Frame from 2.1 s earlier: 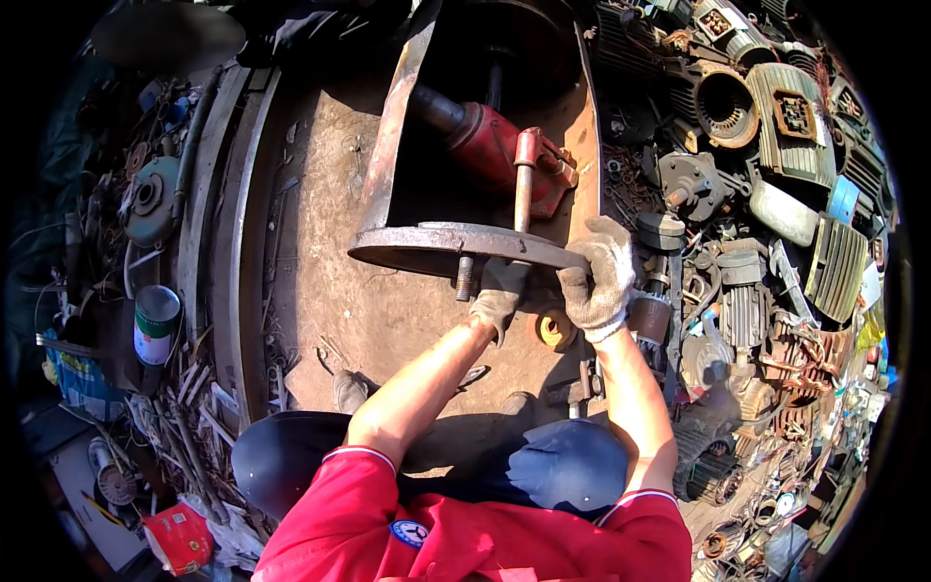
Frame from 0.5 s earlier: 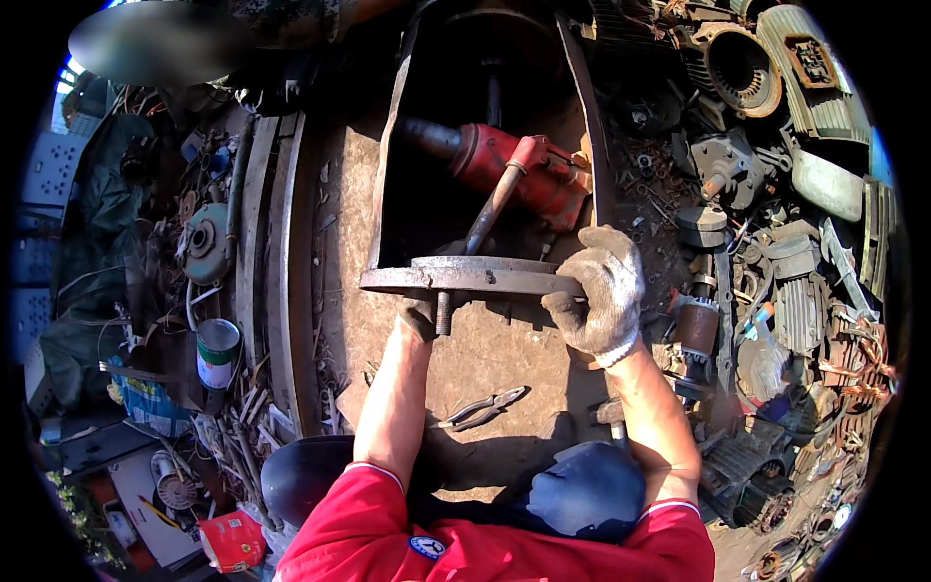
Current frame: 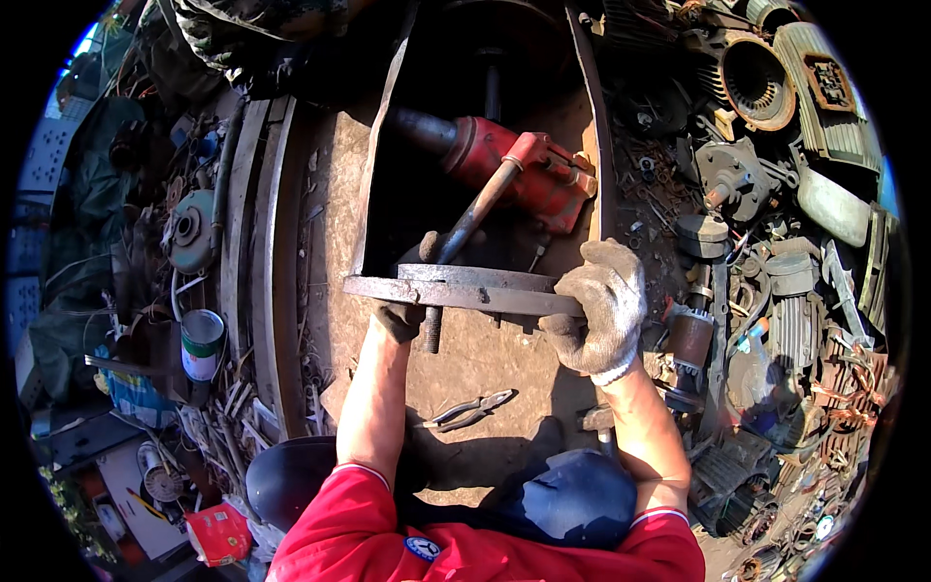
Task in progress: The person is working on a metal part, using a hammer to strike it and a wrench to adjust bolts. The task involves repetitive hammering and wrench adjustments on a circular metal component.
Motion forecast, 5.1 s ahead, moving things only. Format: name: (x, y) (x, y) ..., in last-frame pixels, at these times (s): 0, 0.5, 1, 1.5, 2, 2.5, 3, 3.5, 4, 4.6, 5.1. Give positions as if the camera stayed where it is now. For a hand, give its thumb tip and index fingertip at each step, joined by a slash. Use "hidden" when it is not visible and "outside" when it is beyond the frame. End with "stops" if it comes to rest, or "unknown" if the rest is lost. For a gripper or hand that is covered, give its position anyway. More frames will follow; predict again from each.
steel jack handle bar: (471, 218) (533, 234) (476, 217) (530, 236) (533, 221) (523, 224) (542, 227) (578, 238) (591, 242) (575, 235) (582, 252)
sledgehammer with metal handle: (604, 434) (604, 434) (604, 434) (604, 434) (604, 434) (627, 448) (664, 469) (307, 141) (292, 154) (232, 114) (211, 56)
left hand: (440, 232)/(474, 239) (540, 268)/(543, 273) (454, 254)/(462, 248) (536, 274)/(543, 276) (532, 262)/(547, 257) (526, 266)/(536, 274) (546, 273)/(549, 265) (565, 270)/(574, 257) (563, 265)/(585, 263) (593, 305)/(598, 310) (591, 302)/(594, 314)
right hand: (545, 311)/(569, 289) (548, 307)/(566, 288) (542, 306)/(571, 289) (538, 311)/(557, 293) (683, 389)/(701, 374) (590, 460)/(600, 449) (679, 466)/(697, 437) (344, 142)/(383, 92) (291, 133)/(305, 91) (262, 117)/(277, 77) (256, 75)/(293, 12)

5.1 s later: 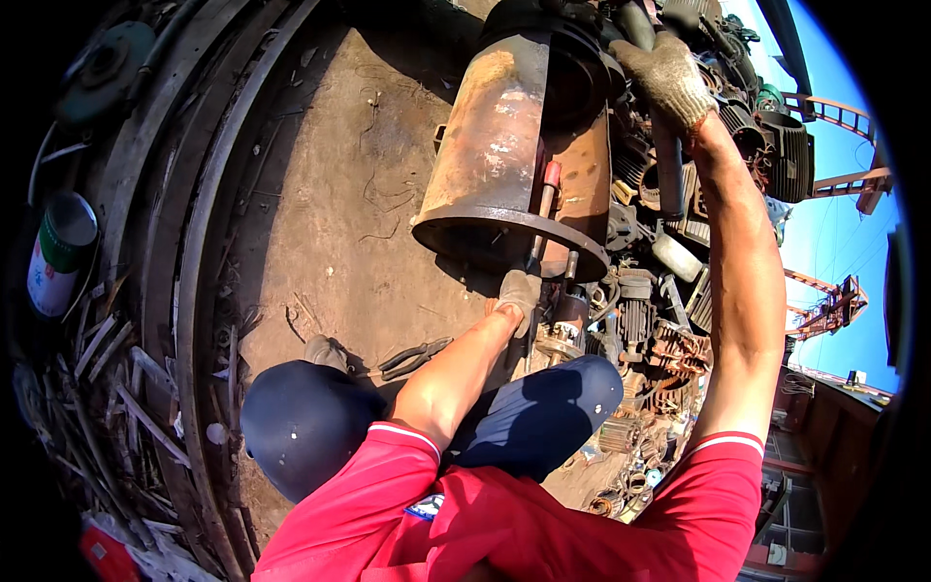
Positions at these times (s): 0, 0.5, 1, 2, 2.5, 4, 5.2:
steel jack handle bar: (540, 237) (557, 247) (539, 228) (538, 231) (535, 234) (534, 239) (490, 248)
sledgehammer with metal handle: (640, 36) (689, 117) (515, 16) outside outside (543, 105) (620, 322)
left hand: (542, 271)/(535, 280) (545, 276)/(537, 285) (565, 272)/(548, 268) (545, 288)/(535, 285) (545, 287)/(533, 286) (544, 295)/(539, 295) (518, 295)/(495, 290)
right hand: (614, 59)/(633, 50) (602, 25)/(619, 7) (531, 51)/(527, 24) (534, 23)/(531, 0) outside (566, 139)/(560, 120) (616, 333)/(612, 340)

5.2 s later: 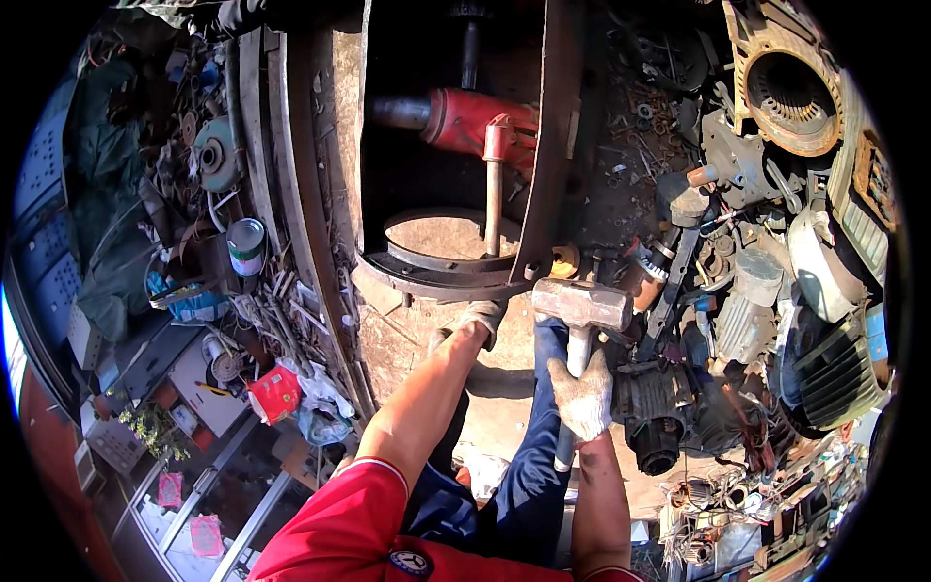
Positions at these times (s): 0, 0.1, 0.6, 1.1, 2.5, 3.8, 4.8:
steel jack handle bar: (493, 212) (497, 210) (516, 212) (526, 181) (558, 206) (535, 197) (539, 200)
sledgehammer with metal handle: (579, 349) (582, 352) (483, 247) (418, 171) (279, 125) (239, 120) (260, 152)
left hand: (510, 268)/(504, 254) (510, 269)/(505, 254) (518, 273)/(516, 257) (519, 274)/(520, 257) (554, 285)/(556, 267) (550, 291)/(543, 284) (543, 299)/(545, 294)
right hand: (553, 361)/(576, 362) (551, 364)/(573, 358) (441, 250)/(462, 240) (399, 182)/(417, 186) (285, 147)/(285, 114) (256, 140)/(249, 114) (268, 174)/(258, 145)

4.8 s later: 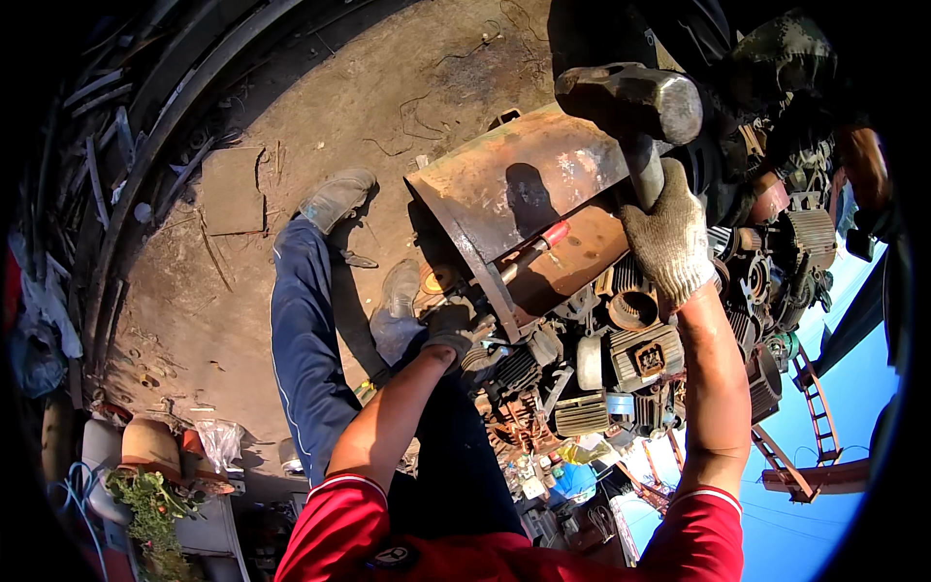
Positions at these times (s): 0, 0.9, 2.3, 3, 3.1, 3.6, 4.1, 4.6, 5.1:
steel jack handle bar: (516, 266) (505, 272) (511, 264) (466, 247) (461, 249) (478, 234) (503, 247) (488, 244) (496, 244)
sledgehammer with metal handle: (643, 167) (654, 160) (672, 126) (563, 390) (534, 413) (479, 409) (423, 397) (434, 394) (433, 395)
left hand: (478, 330)/(469, 323) (462, 317)/(470, 303) (488, 291)/(491, 279) (423, 305)/(425, 289) (417, 297)/(417, 280) (462, 264)/(455, 244) (495, 279)/(480, 281) (480, 268)/(466, 265) (488, 281)/(475, 273)
right hand: (632, 204)/(654, 174) (661, 182)/(674, 164) (664, 162)/(679, 151) (555, 405)/(560, 392) (522, 422)/(529, 413) (472, 418)/(464, 413) (420, 416)/(410, 410) (428, 409)/(418, 405) (426, 417)/(418, 412)

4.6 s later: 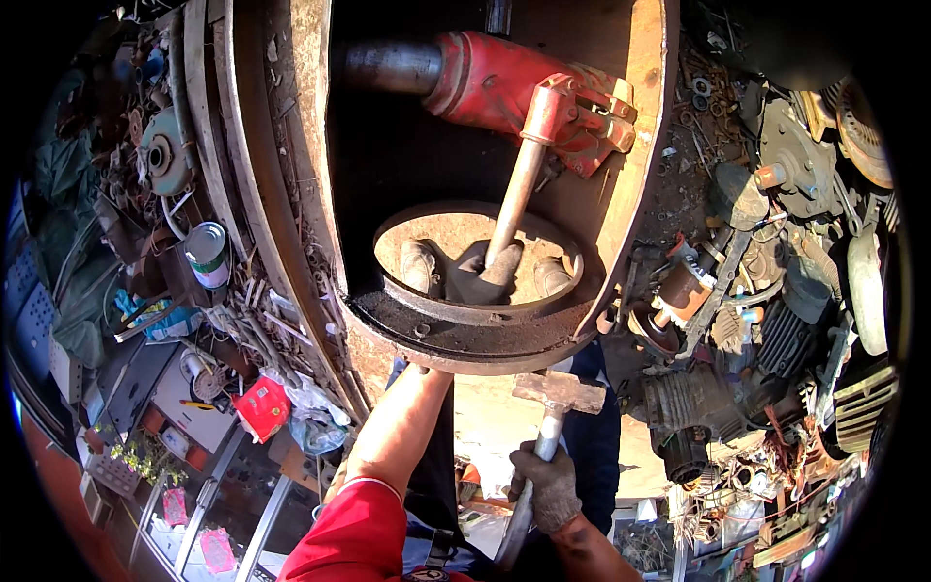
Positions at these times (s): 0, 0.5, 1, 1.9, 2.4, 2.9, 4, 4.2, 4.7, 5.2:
steel jack handle bar: (514, 205) (516, 198) (477, 183) (475, 181) (529, 207) (512, 191) (540, 206) (563, 212) (596, 205) (616, 195)
sledgehammer with metal handle: (548, 435) (546, 437) (570, 422) (574, 426) (574, 423) (569, 426) (558, 425) (602, 463) (79, 198) (65, 160)
left hand: (509, 249)/(510, 250) (528, 261)/(526, 254) (474, 221)/(459, 215) (468, 219)/(455, 222) (523, 268)/(551, 254) (472, 238)/(509, 249) (538, 260)/(552, 261) (536, 273)/(552, 273) (575, 274)/(597, 271) (594, 305)/(616, 302)
right hand: (516, 458)/(524, 450) (509, 468)/(522, 459) (536, 447)/(547, 440) (539, 448)/(545, 441) (535, 450)/(546, 440) (533, 452)/(543, 443) (521, 443)/(532, 436) (562, 469)/(575, 463) (149, 261)/(135, 203) (124, 183)/(100, 146)

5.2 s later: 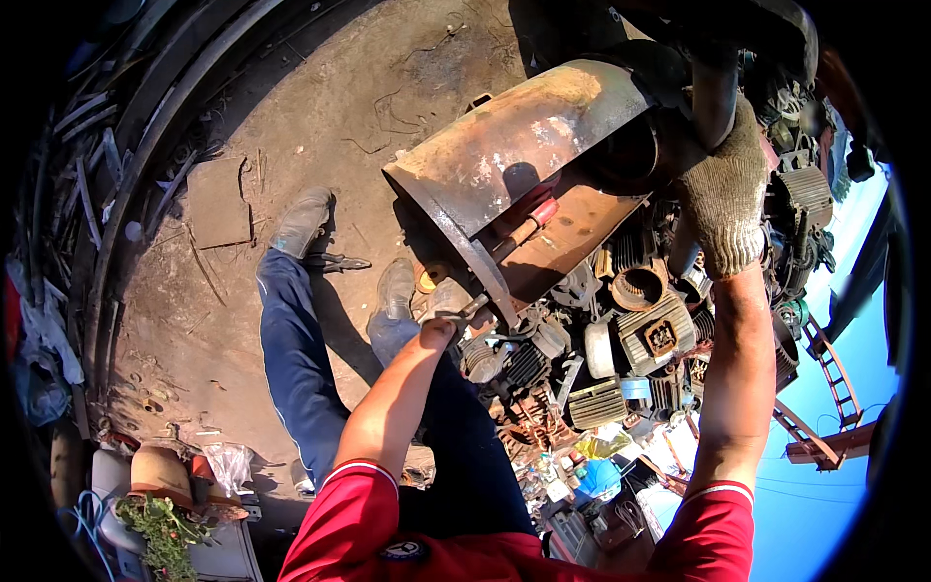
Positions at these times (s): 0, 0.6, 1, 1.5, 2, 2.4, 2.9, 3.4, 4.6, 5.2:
steel jack handle bar: (500, 253) (503, 257) (500, 255) (497, 259) (487, 263) (496, 254) (499, 260) (482, 261) (473, 232) (495, 233)
sledgehammer with metal handle: (713, 99) (640, 202) (607, 120) (605, 116) (721, 137) (698, 83) (605, 136) (642, 182) (475, 403) (417, 398)
left hand: (452, 309)/(457, 312) (460, 282)/(470, 282) (455, 290)/(448, 275) (451, 305)/(461, 307) (456, 298)/(462, 299) (461, 313)/(465, 316) (472, 308)/(472, 308) (446, 309)/(444, 307) (448, 261)/(452, 254) (485, 272)/(469, 264)
right hand: (655, 129)/(681, 110) (631, 233)/(656, 215) (611, 148)/(632, 137) (609, 148)/(620, 130) (663, 147)/(686, 124) (664, 106)/(681, 87) (604, 170)/(618, 147) (641, 206)/(657, 188) (468, 407)/(460, 405) (413, 410)/(400, 408)

